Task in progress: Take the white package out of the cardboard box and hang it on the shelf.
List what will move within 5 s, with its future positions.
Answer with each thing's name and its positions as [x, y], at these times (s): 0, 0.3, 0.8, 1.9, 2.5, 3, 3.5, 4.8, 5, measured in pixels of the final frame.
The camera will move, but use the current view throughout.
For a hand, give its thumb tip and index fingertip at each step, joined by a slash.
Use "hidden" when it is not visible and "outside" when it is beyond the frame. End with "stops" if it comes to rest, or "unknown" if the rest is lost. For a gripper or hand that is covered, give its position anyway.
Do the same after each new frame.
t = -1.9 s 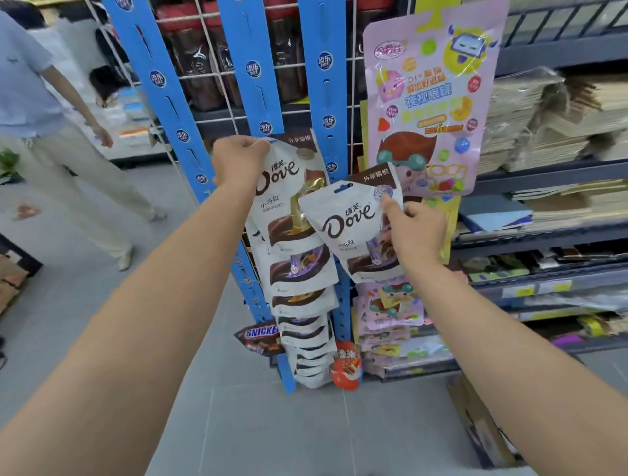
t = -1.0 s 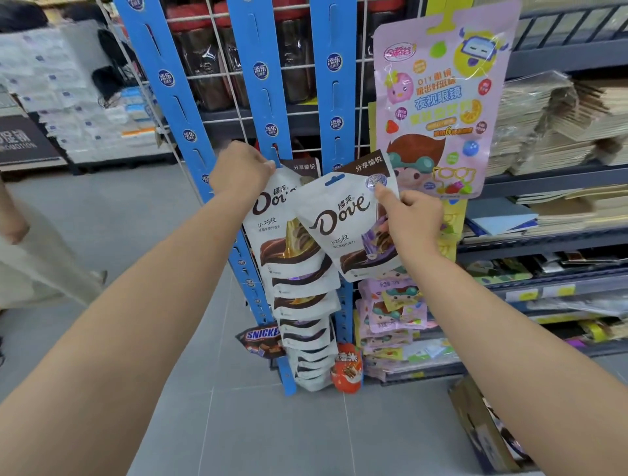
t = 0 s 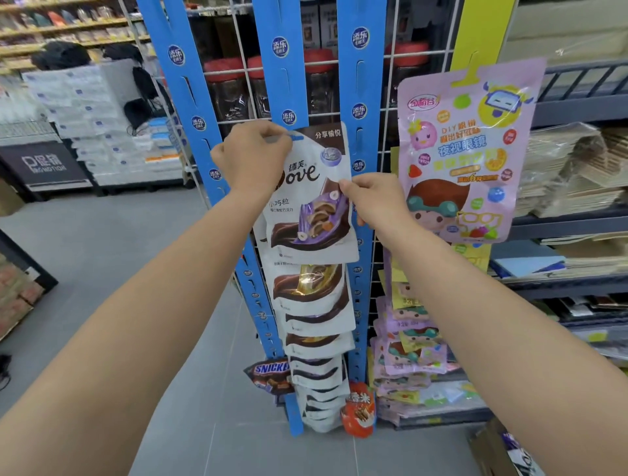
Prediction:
white Dove pouch with purple picture: [309, 196] [311, 200] [319, 194] [307, 195] [301, 217] [287, 212] stops
white Dove pouch with purple picture: hidden hidden hidden hidden hidden hidden outside [516, 464] [525, 461]
left hand: [281, 132]/[289, 129] [288, 134]/[289, 140] [292, 125]/[285, 134] [286, 136]/[286, 149] [280, 155]/[272, 150] [412, 244]/[416, 244] [625, 356]/[615, 361] [529, 455]/[524, 453] [529, 449]/[531, 449]
right hand: [345, 179]/[346, 204] [345, 178]/[344, 201] [355, 159]/[357, 181] [351, 157]/[349, 180] [330, 202]/[334, 217] [412, 269]/[407, 278] outside outside outside

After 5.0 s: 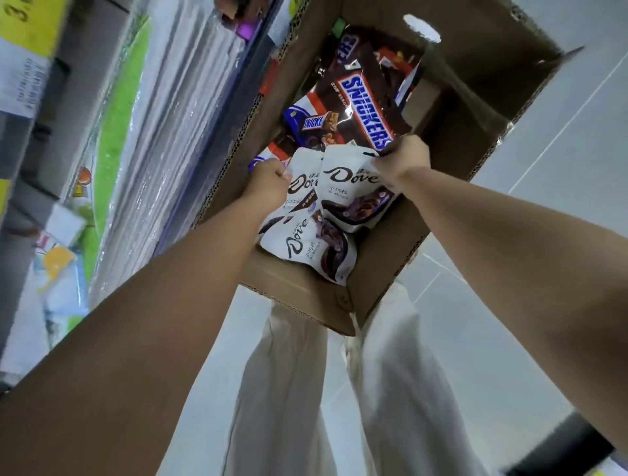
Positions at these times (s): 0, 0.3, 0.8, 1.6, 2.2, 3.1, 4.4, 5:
white Dove pouch with purple picture: [297, 184] [266, 176] hidden hidden hidden hidden hidden hidden
white Dove pouch with purple picture: [354, 184] [360, 141] hidden hidden hidden hidden hidden hidden
left hand: [286, 175]/[284, 184] [225, 175]/[234, 188] unknown
right hand: [372, 157]/[385, 147] [407, 125]/[408, 130] unknown

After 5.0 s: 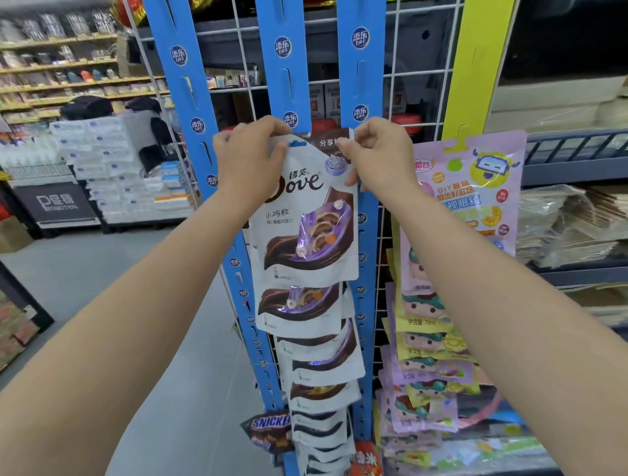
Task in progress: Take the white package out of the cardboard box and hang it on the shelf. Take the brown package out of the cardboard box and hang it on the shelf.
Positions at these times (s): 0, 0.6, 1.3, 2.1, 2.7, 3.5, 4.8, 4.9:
white Dove pouch with purple picture: [306, 211] [309, 201] [294, 230] [312, 284] stops
left hand: [280, 130]/[287, 125] [284, 133]/[288, 150] [273, 150]/[259, 145] [543, 335]/[536, 340] outside/[622, 472] outside outside outside
right hand: [340, 138]/[356, 146] [333, 123]/[345, 131] [327, 160]/[340, 169] [573, 348]/[588, 371] outside outside outside outside

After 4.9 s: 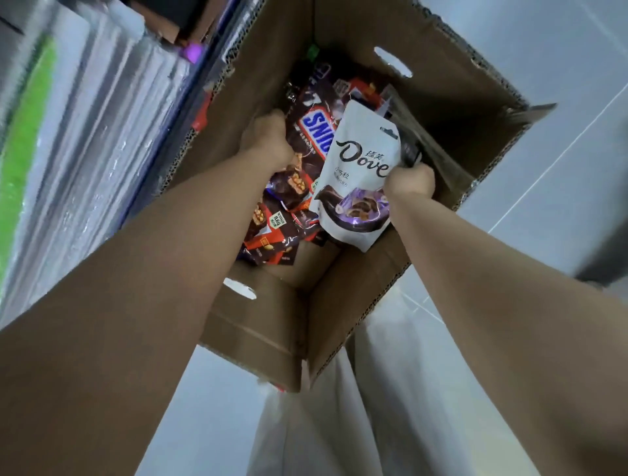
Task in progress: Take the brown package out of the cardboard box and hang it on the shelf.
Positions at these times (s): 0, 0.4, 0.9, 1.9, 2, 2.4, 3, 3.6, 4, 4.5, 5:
white Dove pouch with purple picture: [359, 177] [385, 156] hidden hidden hidden hidden hidden hidden hidden hidden hidden
brown Snickers pouch: [309, 137] [225, 192] hidden hidden hidden hidden hidden hidden hidden hidden hidden
left hand: [295, 159]/[281, 122] [203, 212]/[193, 175] unknown
right hand: [399, 170]/[397, 169] [438, 167]/[429, 159] unknown

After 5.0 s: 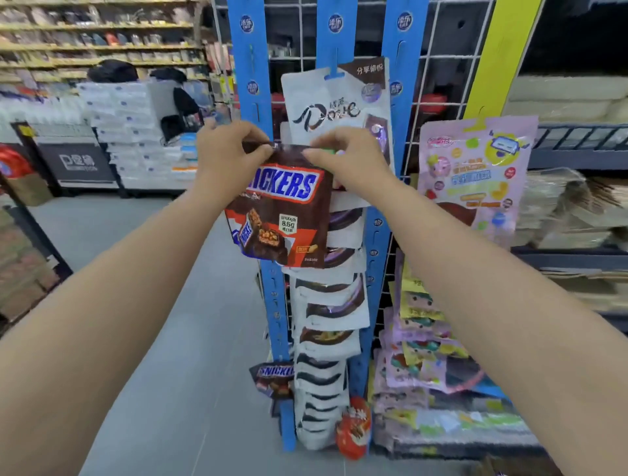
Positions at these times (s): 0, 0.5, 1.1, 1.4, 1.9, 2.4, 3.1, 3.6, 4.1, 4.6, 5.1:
brown Snickers pouch: [280, 206] [254, 313] [268, 384] [288, 384] [291, 369] [288, 369] [284, 370] [286, 370] [273, 373] [273, 373] hidden
left hand: [271, 141]/[264, 141] [237, 282]/[227, 280] [255, 360]/[251, 360] [270, 361]/[270, 360] [275, 339]/[277, 340] [269, 345]/[272, 350] [268, 345]/[266, 347] [265, 359]/[255, 351] [343, 406]/[336, 409] outside outside/[577, 471]
right hand: [304, 149]/[312, 151] [259, 272]/[267, 279] [284, 362]/[284, 366] [296, 365]/[297, 370] [301, 348]/[309, 349] [297, 348]/[302, 354] [299, 346]/[295, 351] [303, 365]/[310, 367] [345, 407]/[345, 409] outside outside

